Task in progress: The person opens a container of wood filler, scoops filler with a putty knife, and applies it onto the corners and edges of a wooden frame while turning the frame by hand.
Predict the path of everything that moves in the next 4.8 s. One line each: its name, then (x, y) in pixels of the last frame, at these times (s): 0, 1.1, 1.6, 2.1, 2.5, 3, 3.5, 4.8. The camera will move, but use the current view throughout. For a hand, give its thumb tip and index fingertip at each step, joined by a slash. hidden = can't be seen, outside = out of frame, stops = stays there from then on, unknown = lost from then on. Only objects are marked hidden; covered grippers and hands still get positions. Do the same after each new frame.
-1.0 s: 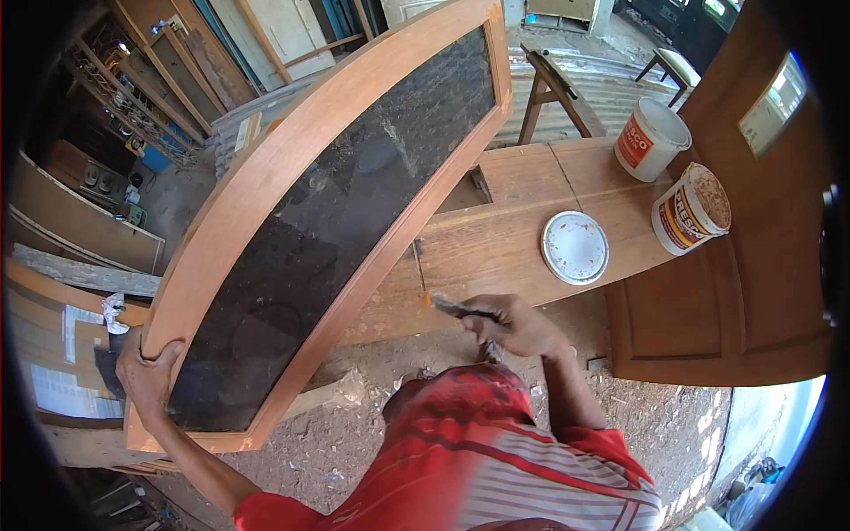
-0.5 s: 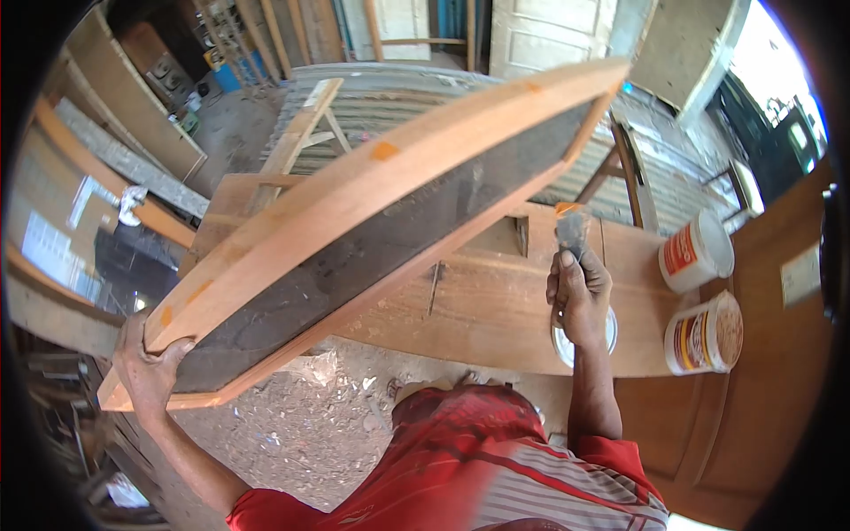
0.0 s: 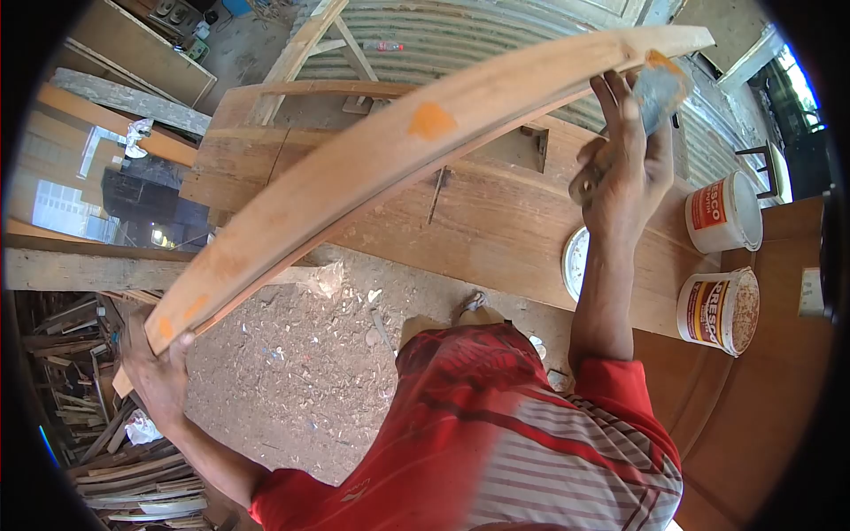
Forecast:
arched wooden frame with dark glass: (379, 170) (473, 310) (463, 253) (461, 247) (457, 244) (479, 221) stops
putty knife: (656, 96) (654, 272) (642, 271) (666, 306) (599, 304) (650, 170) (598, 74) (594, 78)
round white bucket lid: (579, 265) (579, 265) (595, 267) (631, 291) stops
left hand: (188, 327)/(149, 311) (357, 436)/(347, 421) (370, 411)/(363, 395) (380, 396)/(373, 380) (385, 393)/(373, 377) (392, 394)/(367, 372) (387, 397)/(355, 374) (381, 398)/(352, 374)
right hand: (633, 95)/(626, 81) (638, 270)/(627, 267) (630, 280)/(635, 285) (662, 302)/(672, 304) (593, 324)/(599, 318) (654, 187)/(651, 174) (613, 82)/(601, 73) (604, 83)/(598, 79)

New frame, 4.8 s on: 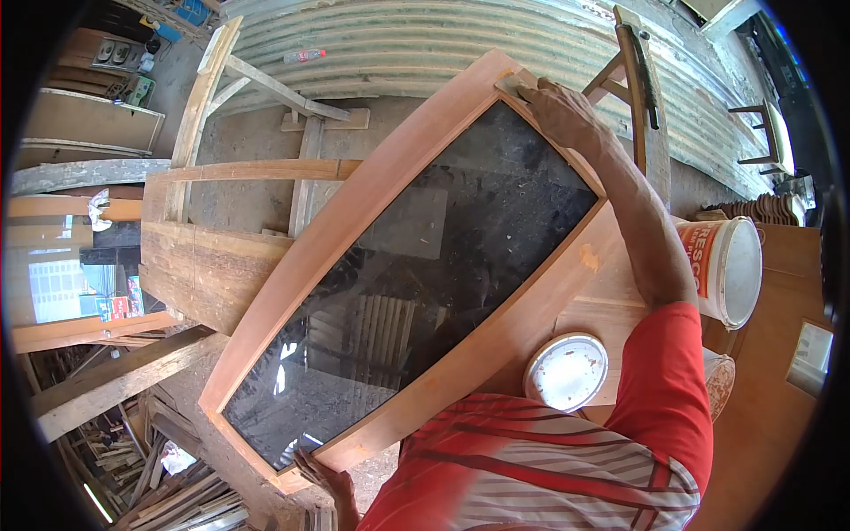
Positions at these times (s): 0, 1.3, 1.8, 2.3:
right hand: (534, 96)/(527, 87) (519, 106)/(520, 104) (532, 89)/(532, 83) (547, 100)/(545, 99)

